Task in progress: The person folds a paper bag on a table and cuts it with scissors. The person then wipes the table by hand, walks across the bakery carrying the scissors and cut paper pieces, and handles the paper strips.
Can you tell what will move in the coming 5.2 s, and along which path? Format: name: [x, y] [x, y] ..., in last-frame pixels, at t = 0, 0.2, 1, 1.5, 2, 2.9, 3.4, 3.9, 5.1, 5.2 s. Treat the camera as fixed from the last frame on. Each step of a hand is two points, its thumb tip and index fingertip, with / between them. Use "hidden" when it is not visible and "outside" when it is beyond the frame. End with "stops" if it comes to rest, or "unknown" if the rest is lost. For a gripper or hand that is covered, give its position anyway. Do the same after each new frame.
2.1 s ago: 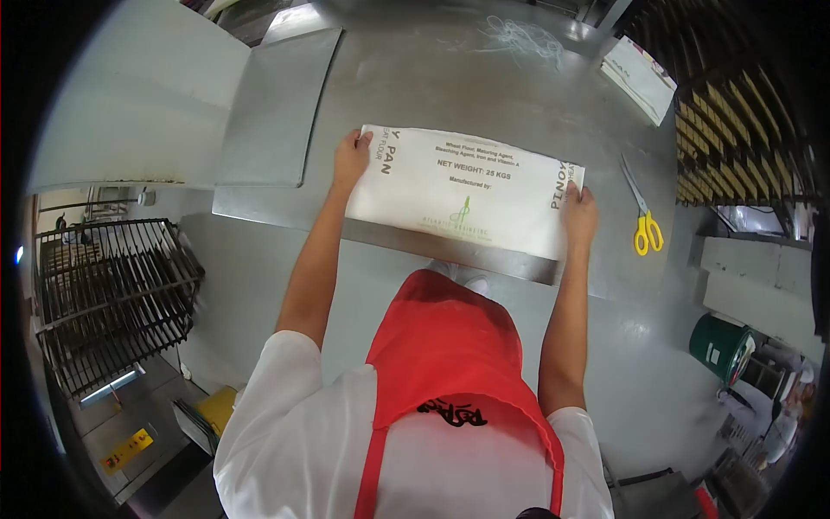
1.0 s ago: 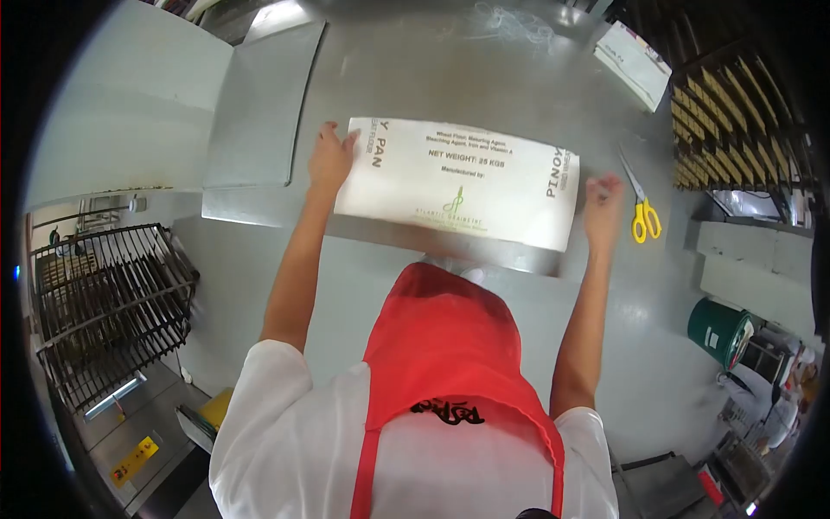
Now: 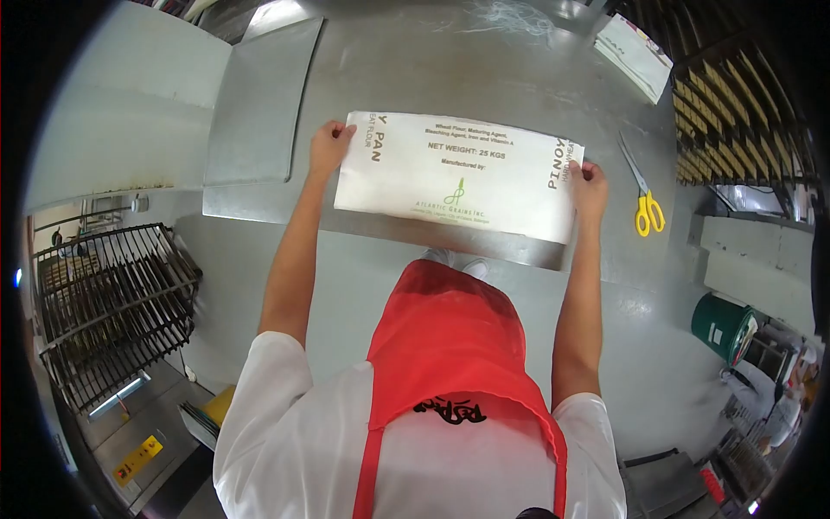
white printed flour bag: [459, 173] [458, 173] [450, 169] [452, 174] [458, 175] [428, 170] [264, 3] [424, 203] [430, 178] [429, 177]
left hand: [354, 127]/[345, 131] [353, 126]/[345, 132] [390, 157]/[379, 130] [461, 181]/[450, 152] [366, 175]/[333, 160] [332, 197]/[334, 201] [152, 47]/[160, 25] [410, 302]/[411, 293] [400, 226]/[396, 221] [402, 228]/[398, 223]
right hand: [574, 162]/[578, 167] [572, 163]/[579, 167] [518, 170]/[538, 142] [476, 188]/[492, 156] [530, 193]/[553, 166] [352, 137]/[361, 124] outside [518, 259]/[506, 249] [454, 123]/[464, 116] [452, 123]/[464, 114]

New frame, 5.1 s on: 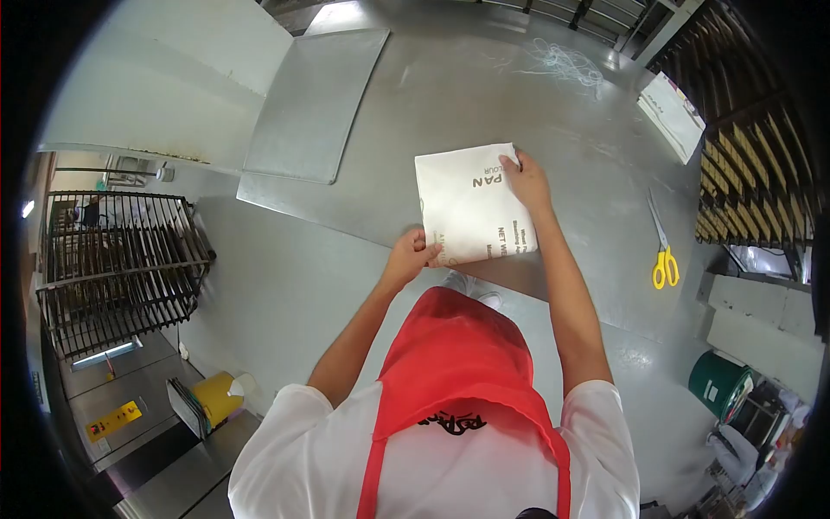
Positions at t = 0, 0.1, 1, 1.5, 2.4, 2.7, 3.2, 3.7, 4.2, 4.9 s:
white printed flour bag: [475, 205] [474, 204] [476, 207] [473, 211] [482, 207] [482, 206] [535, 167] [545, 232] [540, 227] [538, 229]
left hand: [440, 246]/[435, 241] [441, 247]/[437, 242] [437, 251]/[432, 253] [427, 244]/[421, 238] [486, 175]/[488, 150] [502, 174]/[495, 142] [527, 120]/[531, 99] [476, 250]/[492, 243] [523, 177]/[527, 157] [527, 179]/[522, 167]
right hand: [504, 158]/[513, 153] [503, 157]/[514, 151] [521, 197]/[527, 185] [526, 200]/[530, 184] [495, 249]/[517, 223] [527, 246]/[556, 228] [568, 212]/[578, 198] [558, 300]/[561, 286] [593, 200]/[598, 188] [587, 199]/[596, 205]

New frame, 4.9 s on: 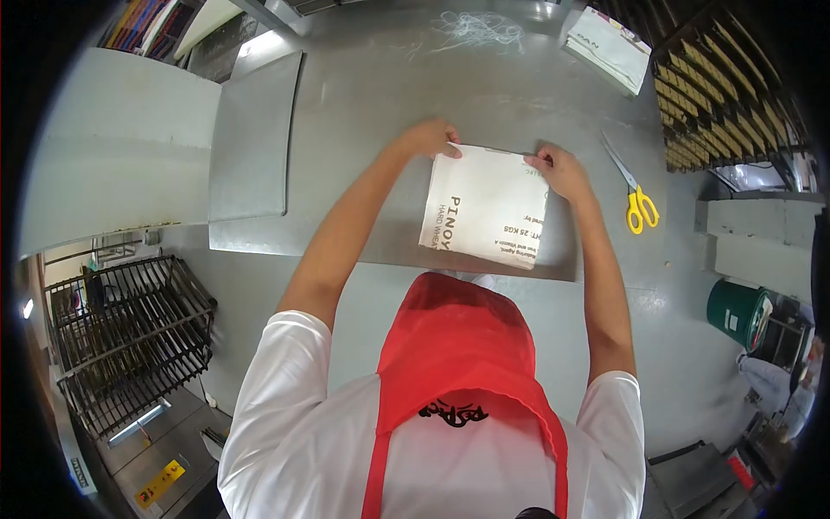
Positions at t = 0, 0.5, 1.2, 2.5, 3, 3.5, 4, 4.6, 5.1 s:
white printed flour bag: [485, 205] [486, 202] [484, 206] [486, 206] [487, 209] [487, 207] [507, 139] [464, 224] [469, 194]
left hand: [460, 157]/[455, 146] [454, 189]/[449, 189] [443, 195]/[431, 181] [438, 197]/[427, 196] [487, 209]/[486, 180] [447, 185]/[424, 166] [451, 125]/[448, 111] [401, 249]/[418, 233] [420, 185]/[413, 187]
right hand: [528, 160]/[542, 163] [526, 162]/[540, 164] [527, 160]/[540, 162] [482, 235]/[504, 202] [485, 233]/[506, 200] [529, 207]/[553, 198] [567, 158]/[565, 151] [520, 264]/[503, 249] [519, 192]/[520, 199]

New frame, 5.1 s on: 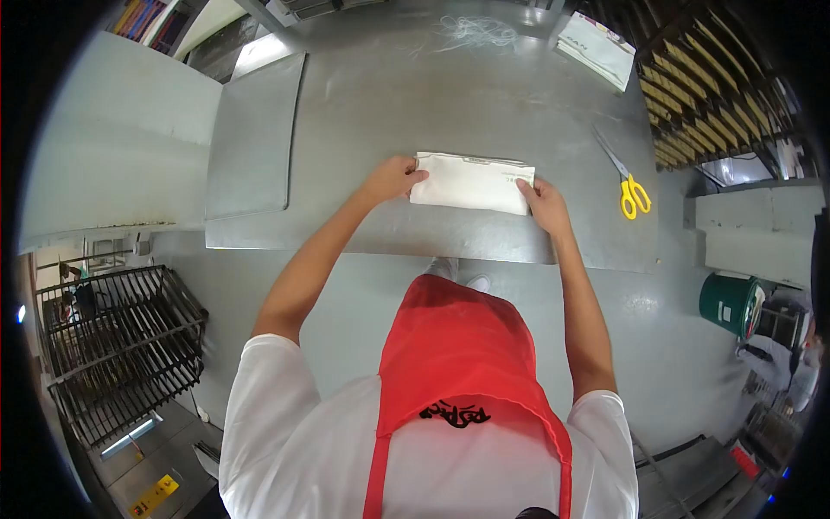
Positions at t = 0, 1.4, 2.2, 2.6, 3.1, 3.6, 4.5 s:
white printed flour bag: [472, 183] [474, 183] [478, 186] [469, 184] [465, 179] [532, 190] [522, 193]
left hand: [425, 174]/[417, 177] [428, 164]/[413, 161] [469, 178]/[458, 152] [437, 185]/[413, 172] [442, 169]/[432, 162] [574, 203]/[552, 172] [480, 172]/[473, 158]
right hand: [520, 180]/[520, 188] [449, 189]/[461, 156] [491, 184]/[501, 154] [494, 186]/[504, 156] [491, 188]/[505, 155] [555, 199]/[547, 194] [562, 217]/[563, 217]

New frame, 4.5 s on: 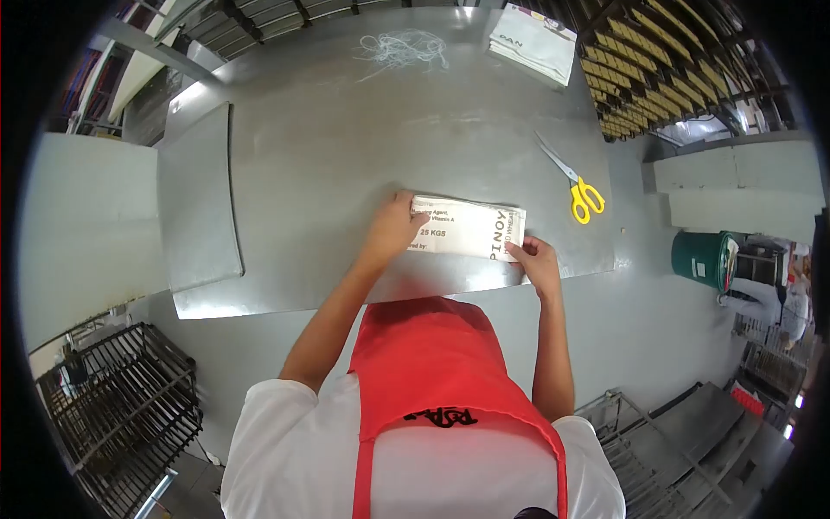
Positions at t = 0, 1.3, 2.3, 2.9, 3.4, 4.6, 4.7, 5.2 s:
white printed flour bag: [467, 228] [468, 222] [467, 230] [465, 229] [463, 226] [489, 250] [490, 250] [490, 224]
left hand: [421, 216]/[411, 201] [434, 211]/[433, 208] [432, 203]/[425, 197] [429, 202]/[423, 196] [431, 198]/[423, 194] [516, 251]/[517, 230] [515, 253]/[516, 233] [526, 220]/[523, 204]
right hand: [512, 245]/[513, 241] [507, 235]/[517, 226] [515, 228]/[516, 241] [517, 228]/[520, 237] [519, 225]/[523, 236] [526, 269]/[536, 262] [524, 271]/[528, 264] [526, 242]/[523, 240]

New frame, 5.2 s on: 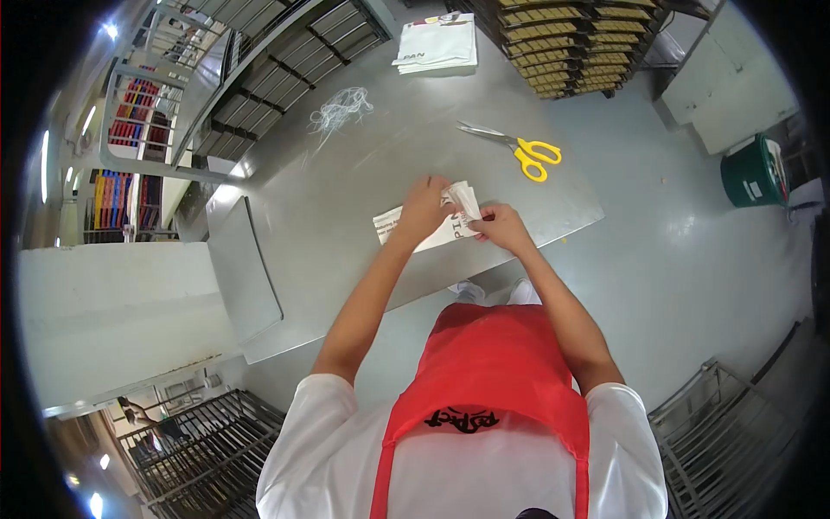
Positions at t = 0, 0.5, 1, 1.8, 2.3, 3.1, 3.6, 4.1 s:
yellow-handled scissors: [516, 143] [516, 143] [519, 147] [501, 195] [494, 197] [482, 189] [482, 195] [523, 287]
left hand: [456, 203]/[450, 191] [450, 213]/[467, 212] [455, 216]/[459, 212] [462, 221]/[463, 217] [464, 220]/[466, 216] [460, 226]/[466, 220] [456, 224]/[460, 219] [457, 214]/[455, 209]
right hand: [472, 224]/[475, 223] [456, 212]/[462, 212] [533, 167]/[535, 153] [508, 213]/[503, 218] [476, 225]/[484, 223] [468, 220]/[476, 210] [469, 225]/[477, 216] [529, 321]/[519, 306]

